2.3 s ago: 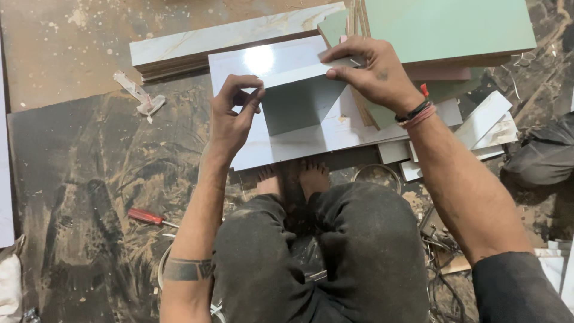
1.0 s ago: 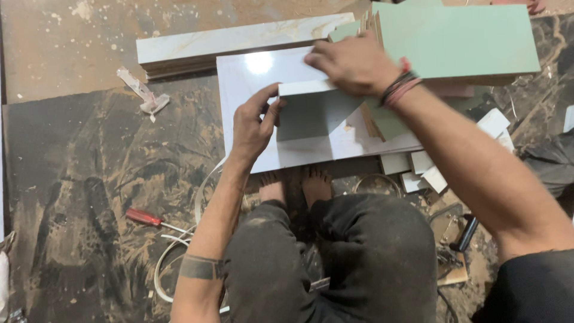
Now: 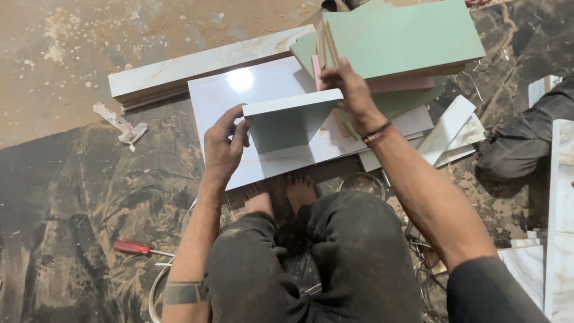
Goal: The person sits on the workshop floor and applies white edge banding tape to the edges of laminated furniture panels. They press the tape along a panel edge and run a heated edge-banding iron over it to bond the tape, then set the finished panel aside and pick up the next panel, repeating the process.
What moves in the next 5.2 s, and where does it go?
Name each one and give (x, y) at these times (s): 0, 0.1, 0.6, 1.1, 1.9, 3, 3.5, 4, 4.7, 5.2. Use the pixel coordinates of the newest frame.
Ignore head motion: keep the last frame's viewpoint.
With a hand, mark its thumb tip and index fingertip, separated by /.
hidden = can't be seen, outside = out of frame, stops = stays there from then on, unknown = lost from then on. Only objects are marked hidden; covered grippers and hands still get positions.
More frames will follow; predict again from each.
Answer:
grey-green laminated panel with white edges: (289, 122) (292, 123) (290, 133) (280, 133) (277, 132) (267, 124) (299, 122) (276, 136) (248, 148) (262, 133)
long white edge banding strip: (192, 206) (197, 207) (192, 214) (171, 223) (154, 231) (144, 218) (179, 207) (199, 162) (190, 165) (183, 152)
left hand: (250, 119)/(248, 105) (255, 121)/(252, 106) (252, 129)/(249, 114) (239, 128)/(236, 113) (232, 130)/(229, 111) (221, 128)/(216, 110) (241, 138)/(238, 123) (256, 144)/(257, 131) (195, 169)/(194, 158) (258, 131)/(260, 126)
right hand: (342, 60)/(321, 79) (351, 75)/(340, 89) (342, 97)/(347, 104) (342, 93)/(345, 100) (358, 83)/(353, 89) (317, 75)/(323, 90) (359, 114)/(361, 110) (302, 134)/(299, 115) (292, 130)/(289, 122) (284, 122)/(282, 112)

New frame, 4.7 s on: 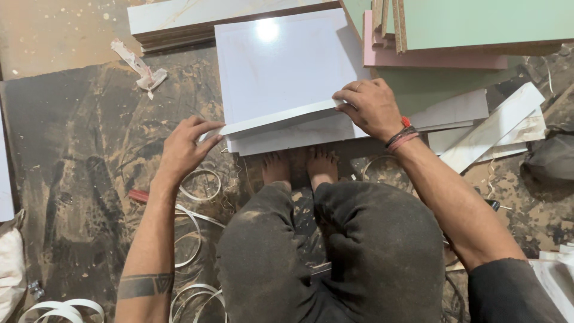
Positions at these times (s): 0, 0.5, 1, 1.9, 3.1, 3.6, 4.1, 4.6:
grey-green laminated panel with white edges: (283, 122) (302, 107) (321, 104) (310, 116) (270, 127) (273, 125) (231, 135) (275, 127)
old metal iron with black handle: (489, 206) (489, 206) (470, 219) (411, 134) (303, 113) (326, 109) (245, 125) (329, 110)
long white edge banding strip: (215, 134) (209, 118) (225, 120) (217, 129) (198, 144) (193, 142) (213, 168) (225, 169)
left hand: (220, 138)/(220, 125) (298, 104)/(300, 98) (310, 106)/(309, 103) (303, 118)/(303, 114) (245, 126)/(243, 127) (241, 128)/(238, 128) (216, 133)/(213, 132) (223, 133)/(221, 127)
right hand: (337, 108)/(336, 98) (329, 97)/(330, 84) (500, 186)/(518, 189) (423, 105)/(420, 107) (304, 83)/(315, 75) (336, 74)/(349, 68) (239, 95)/(254, 89) (337, 79)/(345, 71)

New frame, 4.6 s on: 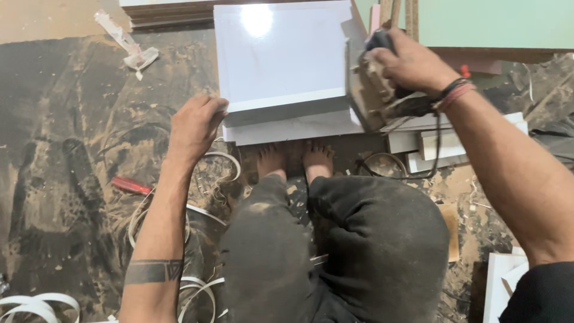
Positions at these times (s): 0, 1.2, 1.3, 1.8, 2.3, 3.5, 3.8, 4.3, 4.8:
grey-green laminated panel with white edges: (291, 109) (275, 112) (272, 112) (272, 111) (276, 106) (320, 106) (324, 103) (331, 96) (329, 87)
old metal iron with black handle: (377, 85) (223, 111) (219, 111) (220, 110) (226, 106) (433, 90) (480, 199) (483, 202) (464, 163)
long white edge banding strip: (226, 158) (186, 154) (183, 152) (149, 153) (161, 142) (207, 170) (225, 171) (253, 172) (223, 107)
left hand: (225, 113)/(224, 104) (198, 112)/(192, 113) (198, 113)/(190, 112) (203, 109)/(198, 109) (206, 104)/(205, 101) (247, 98)/(249, 93) (259, 100)/(261, 98) (261, 94)/(262, 85) (262, 89)/(262, 80)
right hand: (374, 53)/(381, 44) (203, 74)/(222, 66) (201, 75)/(220, 66) (203, 76)/(221, 67) (208, 71)/(225, 61) (437, 66)/(438, 57) (477, 174)/(477, 167) (489, 178)/(485, 174) (382, 84)/(389, 66)

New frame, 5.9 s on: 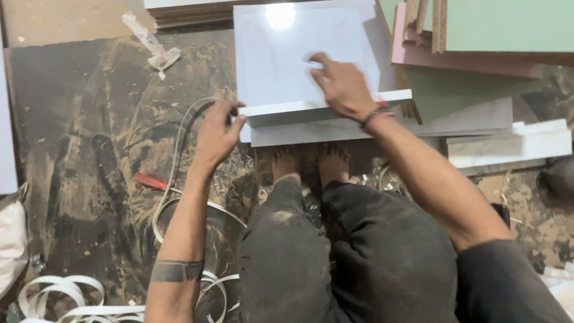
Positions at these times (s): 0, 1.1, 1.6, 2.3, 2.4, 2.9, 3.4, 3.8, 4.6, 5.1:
grey-green laminated panel with white edges: (314, 111) (324, 106) (343, 105) (326, 110) (320, 108) (332, 107) (323, 124) (348, 115) (421, 112) (415, 125)
old metal iron with black handle: (496, 216) (496, 216) (496, 216) (496, 216) (496, 216) (496, 216) (496, 216) (496, 216) (496, 216) (496, 249)
long white edge banding strip: (182, 130) (208, 107) (213, 110) (207, 116) (205, 114) (209, 115) (209, 135) (211, 234) (240, 179) (225, 198)
left hand: (243, 119)/(239, 105) (290, 113)/(282, 85) (354, 76)/(334, 57) (295, 89)/(283, 89) (293, 86)/(283, 90) (292, 84)/(284, 87) (258, 129)/(255, 110) (347, 116)/(346, 87) (371, 104)/(375, 92) (369, 116)/(370, 105)
right hand: (312, 70)/(311, 58) (306, 77)/(327, 94) (389, 75)/(393, 88) (354, 83)/(361, 84) (309, 86)/(318, 83) (365, 86)/(370, 75) (332, 132)/(326, 114) (365, 117)/(368, 101) (499, 161)/(509, 153) (494, 205)/(495, 205)

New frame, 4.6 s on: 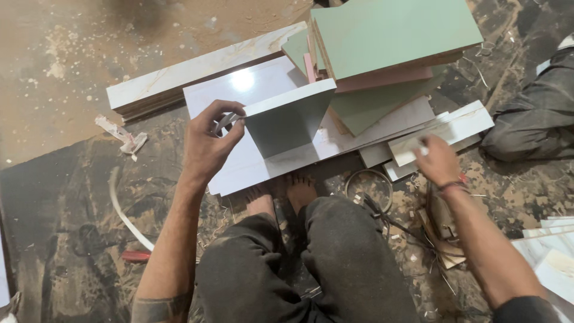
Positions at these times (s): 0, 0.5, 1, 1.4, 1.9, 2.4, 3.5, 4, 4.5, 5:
grey-green laminated panel with white edges: (287, 118) (281, 130) (278, 139) (269, 139) (245, 155) (238, 164) (243, 157) (244, 158) (259, 146) (253, 145)
old metal iron with black handle: (441, 220) (442, 229) (394, 161) (315, 128) (216, 151) (179, 168) (201, 151) (211, 145) (267, 139) (260, 126)
long white edge banding strip: (124, 217) (113, 239) (106, 252) (100, 246) (90, 254) (86, 259) (103, 238) (105, 240) (109, 237) (110, 235)
left hand: (241, 123)/(241, 113) (239, 133)/(237, 124) (235, 137)/(232, 133) (232, 134)/(228, 131) (226, 135)/(220, 132) (208, 132)/(213, 138) (226, 139)/(223, 126) stops
right hand: (409, 145)/(418, 135) (429, 186)/(435, 187) (424, 99)/(419, 109) (326, 34)/(336, 45) (236, 60)/(254, 68) (222, 83)/(215, 73) (231, 84)/(223, 75) (235, 89)/(218, 67) (279, 63)/(287, 57) (278, 64)/(259, 51)

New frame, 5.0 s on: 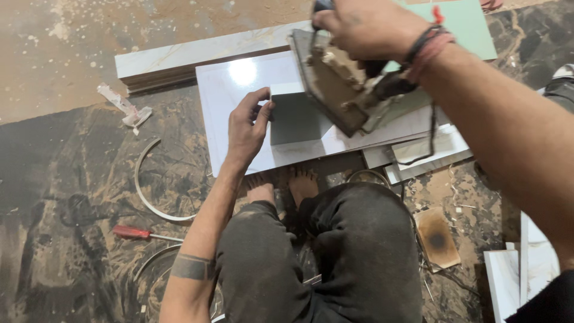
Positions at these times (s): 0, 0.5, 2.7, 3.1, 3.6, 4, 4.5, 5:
grey-green laminated panel with white edges: (294, 115) (298, 116) (323, 95) (349, 92) (326, 92) (312, 88) (313, 86) (321, 99)
old metal iron with black handle: (336, 81) (347, 82) (452, 201) (401, 161) stops
long white edge banding strip: (139, 188) (154, 180) (299, 137) (297, 137) (206, 144) (178, 145) (184, 135) (193, 139)
left hand: (271, 104)/(271, 92) (273, 105)/(273, 92) (287, 86)/(287, 84) (310, 83)/(308, 77) (299, 86)/(299, 74) (284, 93)/(284, 86) (292, 81)/(292, 69) (288, 92)/(290, 87)
right hand: (339, 31)/(319, 15) (322, 38)/(320, 21) (474, 172)/(475, 176) (386, 88)/(395, 68) (350, 51)/(346, 46) (250, 71)/(251, 40) (323, 50)/(323, 35) (266, 63)/(270, 42)

